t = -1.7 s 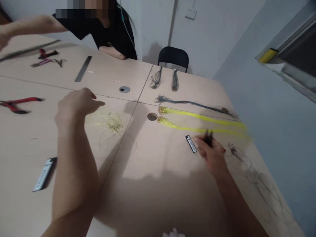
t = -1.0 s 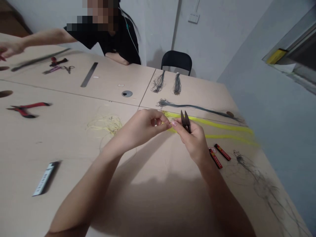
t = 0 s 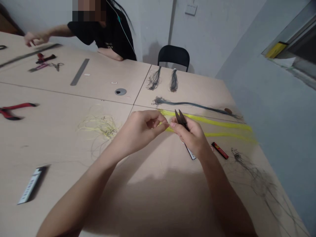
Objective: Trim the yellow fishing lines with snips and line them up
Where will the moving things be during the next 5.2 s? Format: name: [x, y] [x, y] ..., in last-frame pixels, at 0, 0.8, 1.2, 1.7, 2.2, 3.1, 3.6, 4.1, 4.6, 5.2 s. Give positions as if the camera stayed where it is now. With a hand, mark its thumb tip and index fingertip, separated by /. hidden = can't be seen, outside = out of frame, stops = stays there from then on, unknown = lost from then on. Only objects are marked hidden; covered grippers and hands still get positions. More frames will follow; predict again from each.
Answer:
black thread snips: [181, 120] [195, 115] [192, 115] [186, 121] [182, 123] [185, 117] [176, 126] stops
left hand: [168, 123]/[164, 130] [174, 127]/[172, 133] [172, 129]/[169, 133] [166, 121]/[166, 130] [167, 126]/[164, 131] [165, 124]/[163, 128] [169, 119]/[166, 123] stops
right hand: [170, 122]/[171, 124] [178, 114]/[179, 118] [179, 115]/[180, 122] [171, 125]/[171, 127] [168, 127]/[168, 128] [171, 118]/[175, 124] [176, 114]/[165, 123] [173, 115]/[172, 131] [172, 117]/[168, 126] [173, 116]/[169, 126]

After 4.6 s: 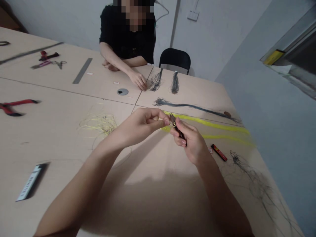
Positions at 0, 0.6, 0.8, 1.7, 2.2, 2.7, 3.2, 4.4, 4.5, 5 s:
black thread snips: [176, 126] [177, 127] [177, 128] [178, 128] [179, 128] [178, 129] [177, 128] [185, 121] stops
right hand: [175, 117]/[170, 126] [176, 117]/[171, 127] [175, 118]/[171, 129] [176, 117]/[165, 122] [177, 117]/[168, 124] [176, 117]/[173, 131] [176, 118]/[177, 134] [175, 120]/[175, 124] stops

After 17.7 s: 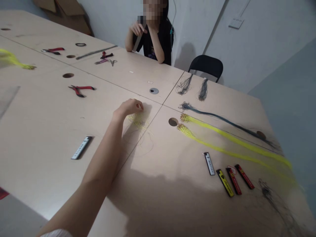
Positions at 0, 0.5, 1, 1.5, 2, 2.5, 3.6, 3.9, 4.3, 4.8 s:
black thread snips: hidden hidden [295, 139] [172, 113] [187, 111] [284, 128] [221, 130] stops
yellow fishing line: hidden hidden [144, 107] [160, 111] [162, 106] [180, 103] [198, 134] [199, 135] [198, 133] [198, 136]
left hand: [144, 108]/[132, 114] [145, 109]/[134, 114] [144, 106]/[143, 108] [160, 112]/[158, 115] [153, 103]/[152, 104] [129, 92]/[126, 95] [200, 134]/[197, 136] [199, 134]/[199, 137] [197, 134]/[194, 136] [195, 138]/[193, 139]

